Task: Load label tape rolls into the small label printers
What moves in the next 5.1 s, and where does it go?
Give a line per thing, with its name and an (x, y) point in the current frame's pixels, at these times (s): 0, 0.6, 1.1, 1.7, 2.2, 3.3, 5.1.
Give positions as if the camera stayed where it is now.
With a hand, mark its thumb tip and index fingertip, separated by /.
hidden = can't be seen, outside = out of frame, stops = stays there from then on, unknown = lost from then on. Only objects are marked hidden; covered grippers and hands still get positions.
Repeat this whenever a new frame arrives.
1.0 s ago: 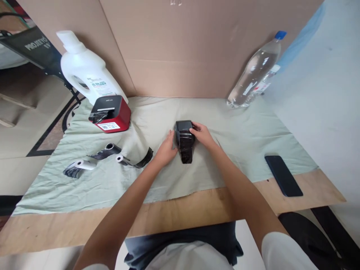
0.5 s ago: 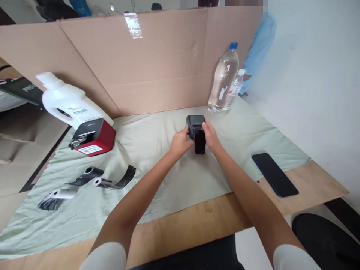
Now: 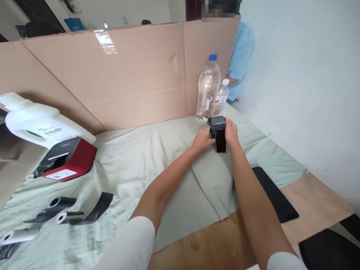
red and black label printer: (67, 159) (67, 159) (67, 159) (67, 159) (63, 157) (140, 153) (142, 154)
left hand: (215, 139)/(214, 130) (215, 141)/(213, 131) (215, 140)/(213, 128) outside (45, 150)/(56, 148) (138, 165)/(125, 150) (142, 168)/(134, 157)
right hand: (227, 116)/(220, 121) (228, 121)/(221, 122) (223, 120)/(219, 122) (109, 158)/(109, 146) (57, 174)/(89, 141) (139, 171)/(155, 140) (150, 165)/(155, 150)

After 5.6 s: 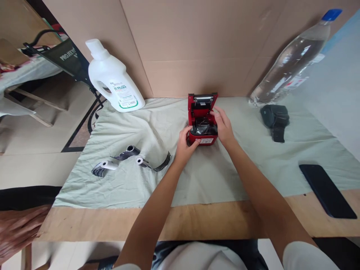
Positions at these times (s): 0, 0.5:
right hand: (214, 114)/(208, 108) (201, 125)/(199, 121)

